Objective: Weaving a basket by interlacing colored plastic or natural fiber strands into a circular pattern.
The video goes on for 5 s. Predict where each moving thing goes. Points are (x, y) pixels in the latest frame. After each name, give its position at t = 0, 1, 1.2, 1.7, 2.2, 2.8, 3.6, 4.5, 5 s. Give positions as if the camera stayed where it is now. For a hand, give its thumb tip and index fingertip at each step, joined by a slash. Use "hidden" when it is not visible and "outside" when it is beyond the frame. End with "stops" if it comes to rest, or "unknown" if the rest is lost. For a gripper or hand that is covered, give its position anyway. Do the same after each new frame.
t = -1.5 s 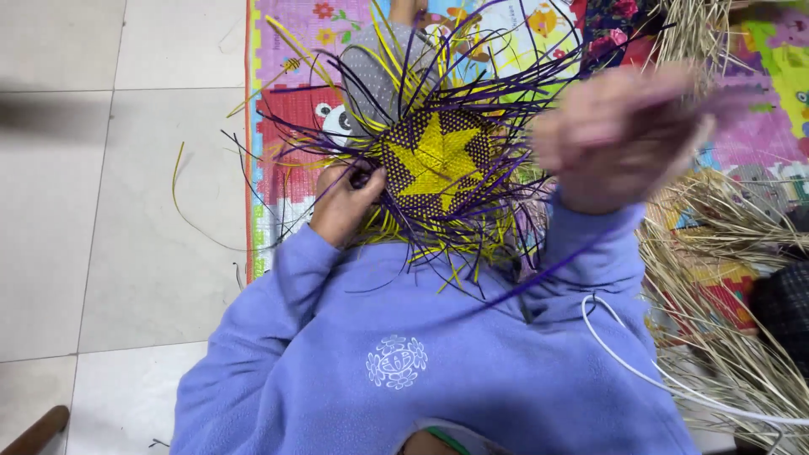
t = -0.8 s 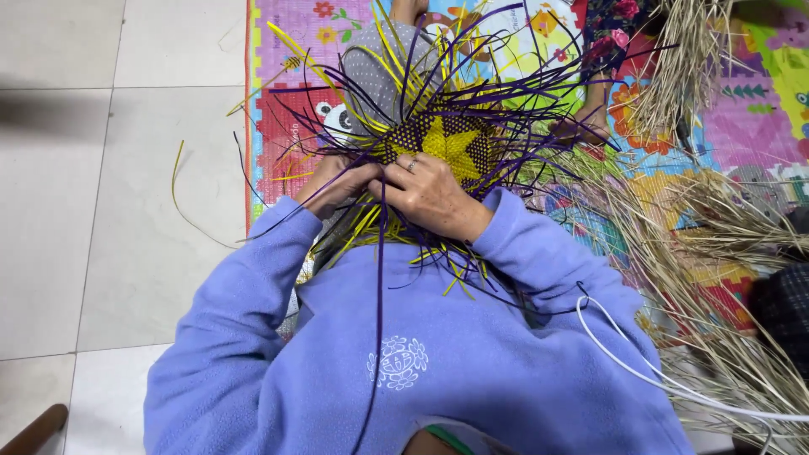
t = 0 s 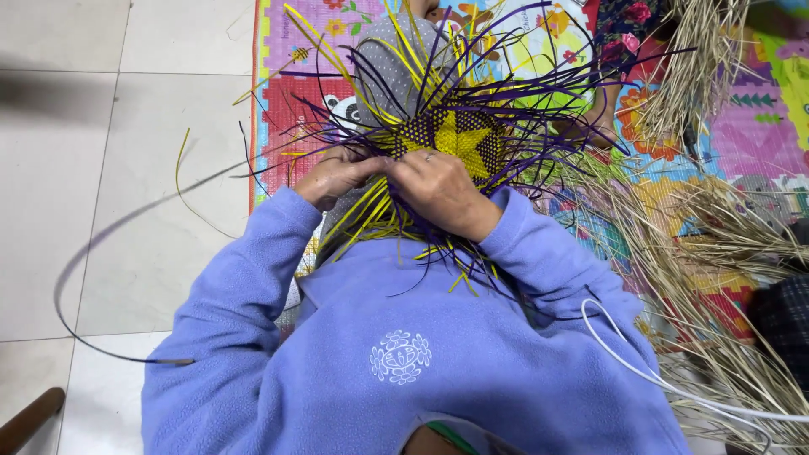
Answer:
long purple strand: (86, 249) (115, 240) (267, 300) (155, 229) (202, 282) (154, 228) (158, 242) (167, 249) (172, 246)
left hand: (392, 168)/(387, 171) (389, 150)/(390, 165) (403, 157)/(385, 181) (398, 154)/(397, 178) (409, 163)/(402, 161) (400, 156)/(401, 156) (412, 161)/(404, 162) (407, 168)/(405, 174) (408, 166)/(405, 173)
right hand: (391, 170)/(394, 171) (450, 243)/(457, 242) (454, 201)/(454, 188) (412, 164)/(420, 153) (416, 164)/(416, 154) (420, 166)/(414, 157) (422, 175)/(430, 166) (424, 175)/(422, 171) (422, 151)/(410, 141)

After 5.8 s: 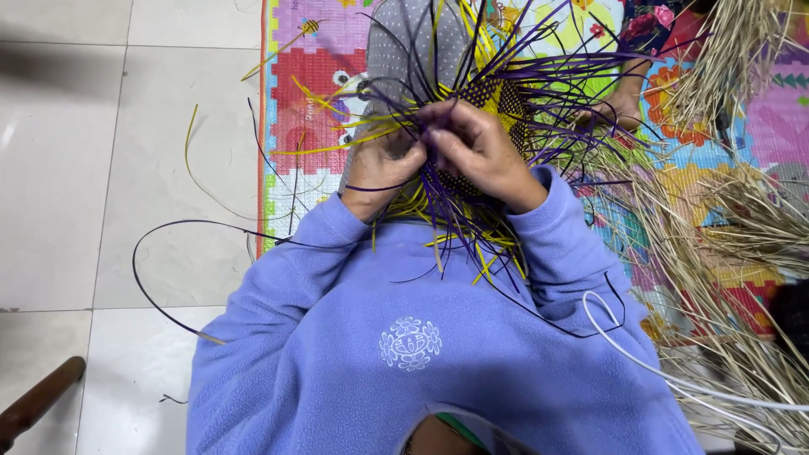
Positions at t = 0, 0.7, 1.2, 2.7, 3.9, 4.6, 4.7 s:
long purple strand: (180, 221) (170, 321) (144, 258) (308, 379) hidden hidden hidden
left hand: (423, 145)/(418, 152) (415, 149)/(409, 152) (413, 146)/(408, 156) (412, 155)/(412, 155) (365, 188)/(372, 175) (391, 152)/(382, 152) (404, 163)/(392, 155)
right hand: (438, 132)/(423, 112) (434, 153)/(435, 141) (437, 160)/(434, 159) (422, 145)/(430, 135) (427, 161)/(441, 143) stops

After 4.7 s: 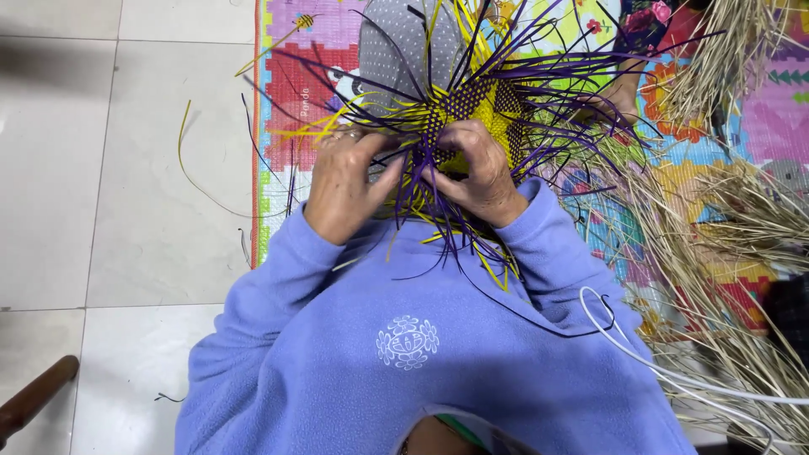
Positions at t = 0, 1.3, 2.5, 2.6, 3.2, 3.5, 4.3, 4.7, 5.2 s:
left hand: (403, 161)/(390, 152) (420, 140)/(413, 158) (407, 133)/(403, 142) (407, 132)/(399, 150) (408, 128)/(401, 151) (409, 137)/(410, 150) (356, 177)/(363, 183) (401, 165)/(406, 164) (407, 131)/(406, 133)
right hand: (423, 161)/(443, 142) (435, 164)/(439, 160) unknown

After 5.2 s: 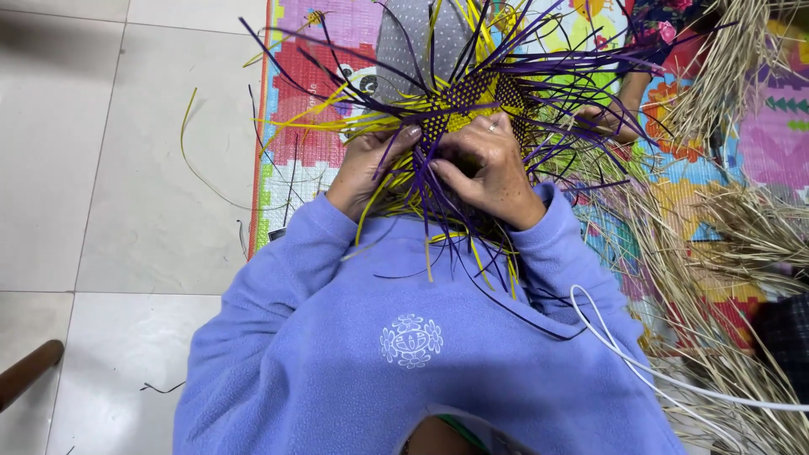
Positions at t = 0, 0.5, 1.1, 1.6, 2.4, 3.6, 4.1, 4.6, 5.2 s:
left hand: (413, 128)/(411, 130) (397, 127)/(398, 136) (414, 148)/(412, 135) (416, 154)/(411, 147) (416, 151)/(415, 156) (421, 143)/(419, 145) (397, 185)/(399, 185) (417, 149)/(408, 145) (414, 148)/(410, 149)
right hand: (433, 160)/(436, 146) (434, 162)/(437, 143) (437, 152)/(437, 135) (428, 153)/(425, 130) (430, 149)/(428, 130) (441, 165)/(441, 162) (425, 155)/(421, 142) (432, 156)/(435, 158) (430, 142)/(423, 136)

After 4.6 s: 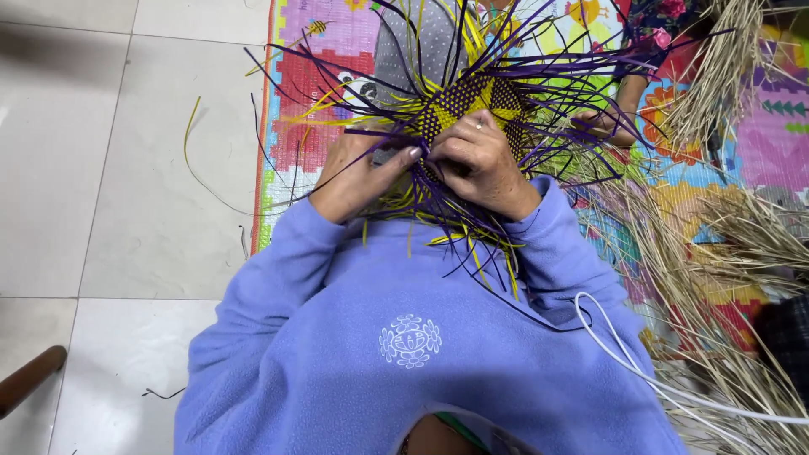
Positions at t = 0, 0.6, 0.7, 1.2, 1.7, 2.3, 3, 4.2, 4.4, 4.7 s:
purple and yellow woven basket: (475, 131) (469, 132) (470, 134) (462, 139) (463, 136) (438, 149) (414, 154) stops
short yellow strand: (278, 53) (278, 53) (278, 53) (278, 53) (278, 53) (278, 53) (278, 53) (196, 102) (246, 298) (387, 222)
left hand: (416, 152)/(408, 148) (413, 151)/(409, 152) (411, 151)/(408, 157) (402, 151)/(398, 154) (372, 162)/(377, 162) (420, 198)/(421, 180) (232, 167)/(233, 163) (164, 155)/(156, 146) (205, 215)/(188, 206) (355, 293)/(377, 284)
right hand: (430, 158)/(434, 160) (428, 144)/(422, 138) (431, 140)/(426, 137) (487, 120)/(484, 118) (463, 138)/(467, 141) (441, 185)/(445, 185) (528, 181)/(532, 186) (516, 194)/(513, 188) (473, 215)/(465, 181) (407, 272)/(398, 265)

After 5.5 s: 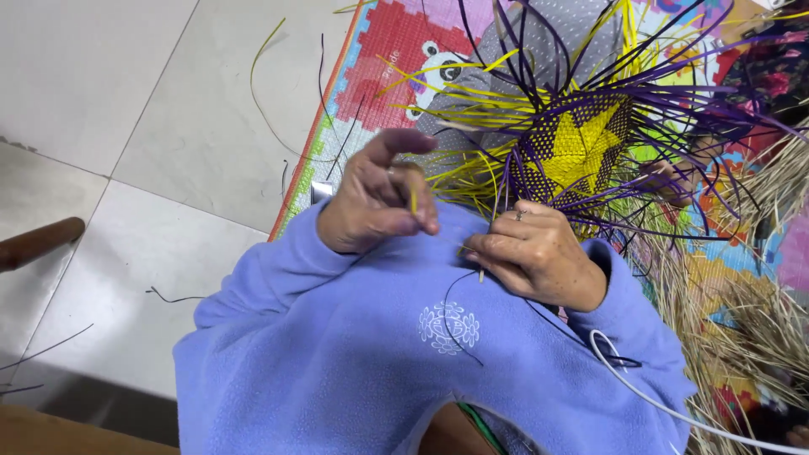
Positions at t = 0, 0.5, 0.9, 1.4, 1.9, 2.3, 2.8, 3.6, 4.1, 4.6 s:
purple and yellow woven basket: (575, 149) (575, 149) (572, 149) (574, 149) (599, 162) (575, 150) (585, 141) (470, 59) (494, 93) (526, 110)
short yellow strand: (413, 200) (294, 96) (227, 133) stops
thin dark purple strand: (350, 130) (350, 130) (350, 130) (350, 130) hidden hidden hidden (328, 150) (341, 91) (433, 182)
left hand: (417, 230)/(432, 140) (187, 89)/(185, 72) (281, 84)/(283, 76) (303, 121)/(304, 118) (312, 135)/(309, 128) (374, 104)/(374, 67) (373, 86)/(374, 57) (325, 126)/(324, 120) (319, 91)/(320, 80) (394, 169)/(405, 166)
right hand: (470, 248)/(471, 248) (559, 214)/(569, 190) (560, 180)/(561, 187) (567, 173)/(567, 187) (589, 179)/(587, 197) (566, 174)/(570, 196) (556, 175)/(563, 189) (424, 114)/(450, 109) (504, 159)/(518, 156) (457, 200)/(461, 189)

